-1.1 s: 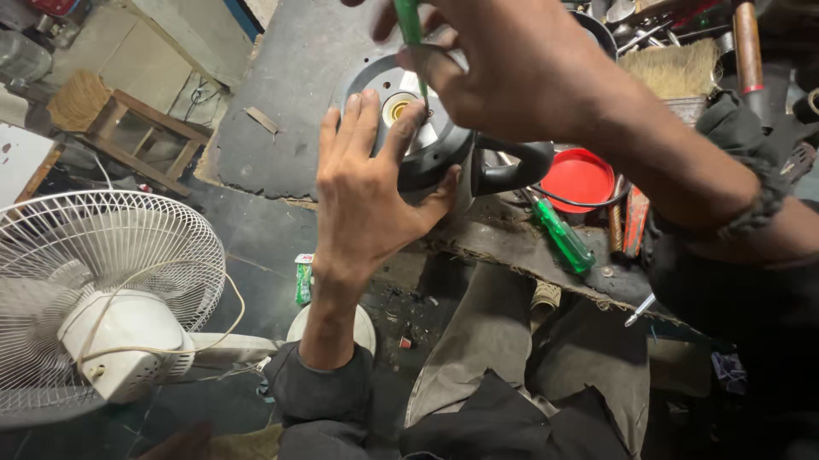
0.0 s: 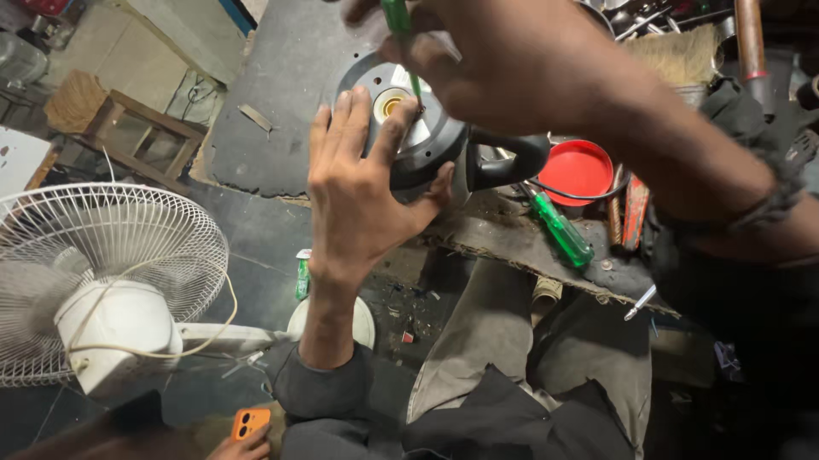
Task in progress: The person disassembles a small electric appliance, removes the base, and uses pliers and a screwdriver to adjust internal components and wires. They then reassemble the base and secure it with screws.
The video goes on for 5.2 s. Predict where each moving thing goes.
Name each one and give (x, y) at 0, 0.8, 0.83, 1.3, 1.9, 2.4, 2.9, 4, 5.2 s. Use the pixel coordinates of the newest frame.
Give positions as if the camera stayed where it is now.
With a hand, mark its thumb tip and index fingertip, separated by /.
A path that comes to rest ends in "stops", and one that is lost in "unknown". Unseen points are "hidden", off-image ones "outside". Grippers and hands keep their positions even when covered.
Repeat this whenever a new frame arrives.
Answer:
steel electric kettle with black base and handle: (416, 125) (411, 123) (412, 124) (412, 124) (413, 121) (393, 123) (409, 125) (215, 128) (380, 184)
green-handled screwdriver: (402, 32) (411, 42) (412, 42) (403, 38) (402, 37) hidden hidden (588, 173) (678, 261)
left hand: (444, 166)/(410, 99) (446, 169)/(411, 100) (446, 170)/(411, 101) (447, 167)/(410, 101) (448, 167)/(399, 94) (450, 166)/(386, 88) (438, 167)/(378, 103) (227, 182)/(155, 154) (413, 236)/(357, 202)

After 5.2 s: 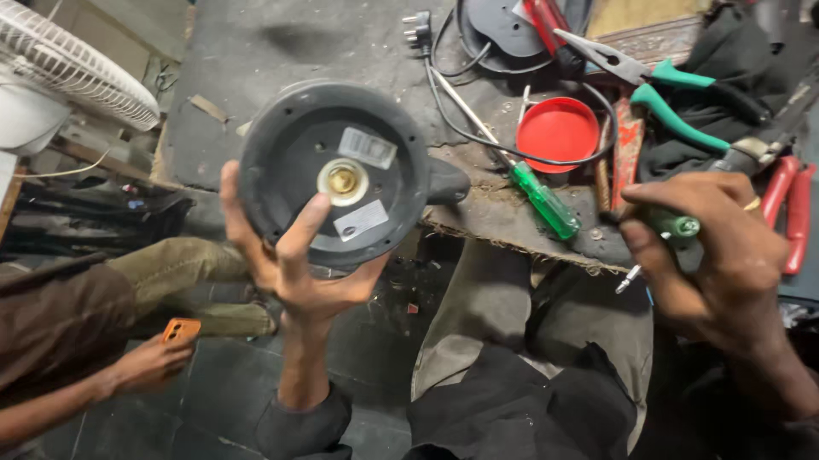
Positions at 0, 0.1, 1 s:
steel electric kettle with black base and handle: (339, 172) (319, 165) (232, 129)
green-handled screwdriver: (672, 225) (665, 234) (678, 30)
round red plastic lid: (558, 134) (558, 134) (619, 13)
black power cord with plug: (512, 152) (512, 152) (552, 4)
left hand: (385, 223)/(312, 197) (370, 220)/(288, 200) (308, 181)/(213, 176)
right hand: (632, 212)/(634, 180) (643, 221)/(631, 182) (652, 43)/(669, 42)

